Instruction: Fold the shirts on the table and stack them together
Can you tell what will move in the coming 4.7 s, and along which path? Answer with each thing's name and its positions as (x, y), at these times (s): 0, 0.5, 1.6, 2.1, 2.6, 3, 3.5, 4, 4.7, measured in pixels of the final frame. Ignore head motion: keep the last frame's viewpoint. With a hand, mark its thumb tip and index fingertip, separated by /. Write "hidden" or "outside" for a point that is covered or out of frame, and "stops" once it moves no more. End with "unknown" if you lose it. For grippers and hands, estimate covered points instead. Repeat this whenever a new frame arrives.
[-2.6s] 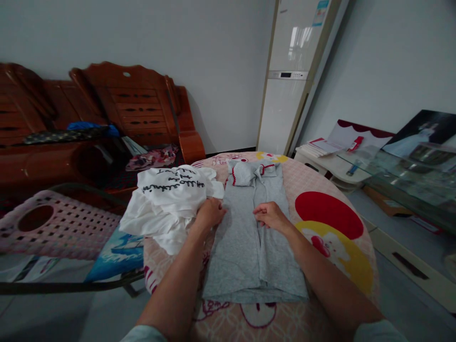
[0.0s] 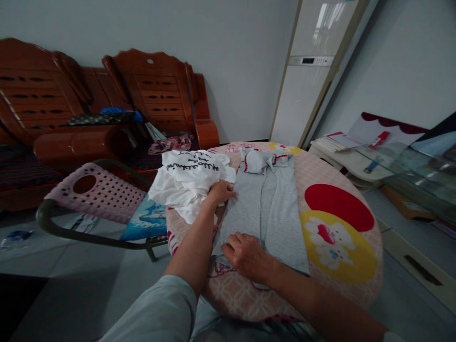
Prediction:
left hand: (232, 195)/(231, 197) (237, 173)/(234, 174) (238, 165)/(236, 166) (259, 183)/(262, 179) (267, 188)/(272, 185) (276, 186)/(281, 180) (281, 175)/(282, 170) unknown
right hand: (228, 254)/(229, 254) (226, 256)/(229, 257) (223, 260)/(225, 260) (223, 264)/(226, 262) (277, 227)/(276, 231) (272, 255)/(269, 253) (276, 247)/(272, 252) (272, 259)/(272, 264) (289, 218)/(295, 225)

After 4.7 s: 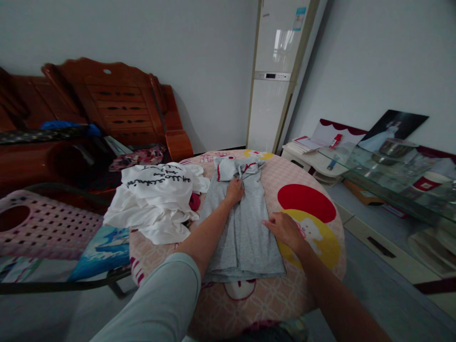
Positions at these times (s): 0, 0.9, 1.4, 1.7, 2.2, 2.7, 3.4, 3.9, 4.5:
left hand: (242, 188)/(244, 182) (242, 187)/(244, 180) (243, 187)/(246, 180) (243, 186)/(247, 179) (243, 187)/(245, 179) (239, 186)/(243, 179) (234, 201)/(239, 194) (257, 257)/(263, 256) (250, 248)/(257, 245)
right hand: (265, 221)/(271, 228) (264, 181)/(264, 186) (261, 171)/(258, 167) (258, 163)/(255, 161) (263, 173)/(262, 174) (262, 180)/(261, 178) (253, 223)/(248, 212) (279, 253)/(272, 236) (284, 262)/(275, 248)

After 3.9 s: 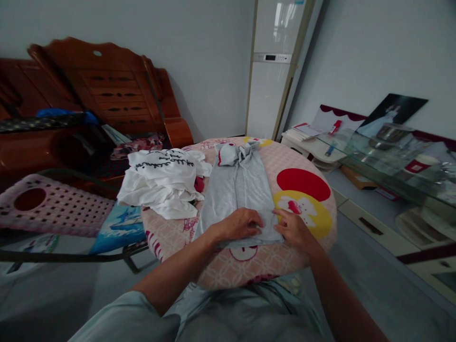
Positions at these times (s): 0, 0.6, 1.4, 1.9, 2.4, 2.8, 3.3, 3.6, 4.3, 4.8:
gray shirt with red trim: (239, 194) (239, 193) (238, 197) (238, 191) (241, 184) (244, 179) (238, 175) (239, 176) (239, 174) (241, 191)
left hand: (257, 229)/(262, 228) (251, 222)/(257, 219) (230, 248)/(236, 233) (218, 233)/(224, 230) (207, 206)/(217, 202) (221, 183)/(226, 171) (209, 200)/(222, 187) (200, 200)/(212, 189) (209, 196)/(223, 192) (207, 216)/(220, 222)
right hand: (276, 226)/(271, 213) (281, 233)/(273, 222) (261, 243)/(250, 237) (274, 234)/(265, 235) (279, 210)/(270, 205) (268, 182)/(265, 174) (260, 199)/(256, 202) (267, 195)/(262, 195) (272, 196)/(265, 196) (276, 214)/(271, 218)

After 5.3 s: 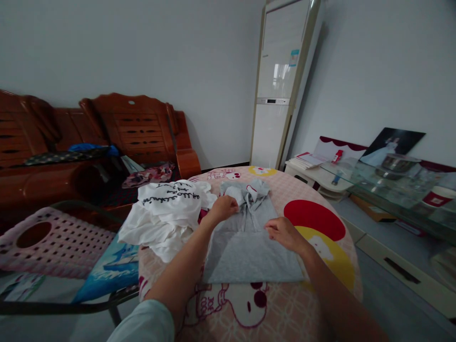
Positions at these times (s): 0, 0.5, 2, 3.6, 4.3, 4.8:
left hand: (237, 209)/(238, 210) (234, 195)/(231, 186) (223, 200)/(224, 201) (226, 185)/(225, 186) (225, 180)/(225, 179) (224, 176)/(225, 176)
right hand: (269, 230)/(268, 238) (260, 202)/(259, 190) (255, 207)/(249, 206) (262, 183)/(263, 185) (268, 182)/(269, 179) (266, 179)/(267, 178)

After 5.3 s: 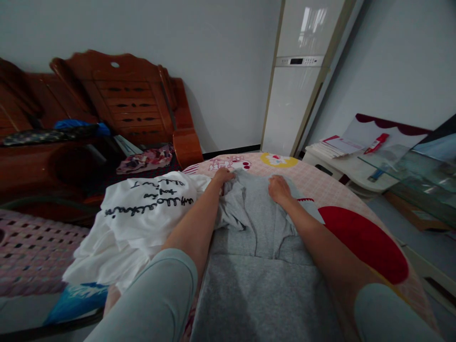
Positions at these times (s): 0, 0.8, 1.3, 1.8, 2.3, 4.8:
left hand: (233, 175)/(231, 176) (222, 171)/(224, 170) (221, 196)/(221, 199) (233, 186)/(236, 183) (235, 196)/(239, 193) unknown
right hand: (272, 183)/(270, 184) (262, 188)/(262, 180) (261, 205)/(257, 203) (268, 201)/(273, 188) (272, 207)/(276, 210) (294, 208)/(294, 196)

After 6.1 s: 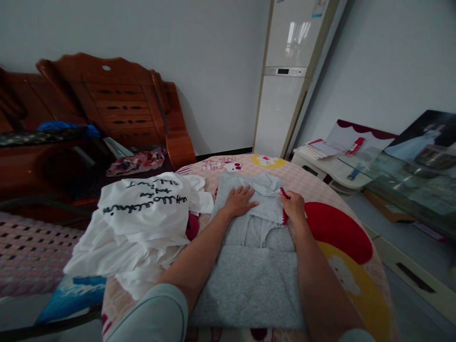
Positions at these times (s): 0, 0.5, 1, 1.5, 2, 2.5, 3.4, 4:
left hand: (256, 203)/(254, 191) (251, 194)/(252, 192) (243, 195)/(239, 199) (241, 192)/(237, 198) (241, 188)/(242, 184) (266, 217)/(266, 201) (264, 231)/(265, 202) (266, 227)/(269, 205)
right hand: (279, 195)/(283, 201) (263, 190)/(267, 200) (265, 205)/(267, 206) (267, 221)/(263, 222) (260, 217)/(261, 220) (278, 207)/(279, 207) (299, 190)/(303, 193) (299, 182)/(301, 183)

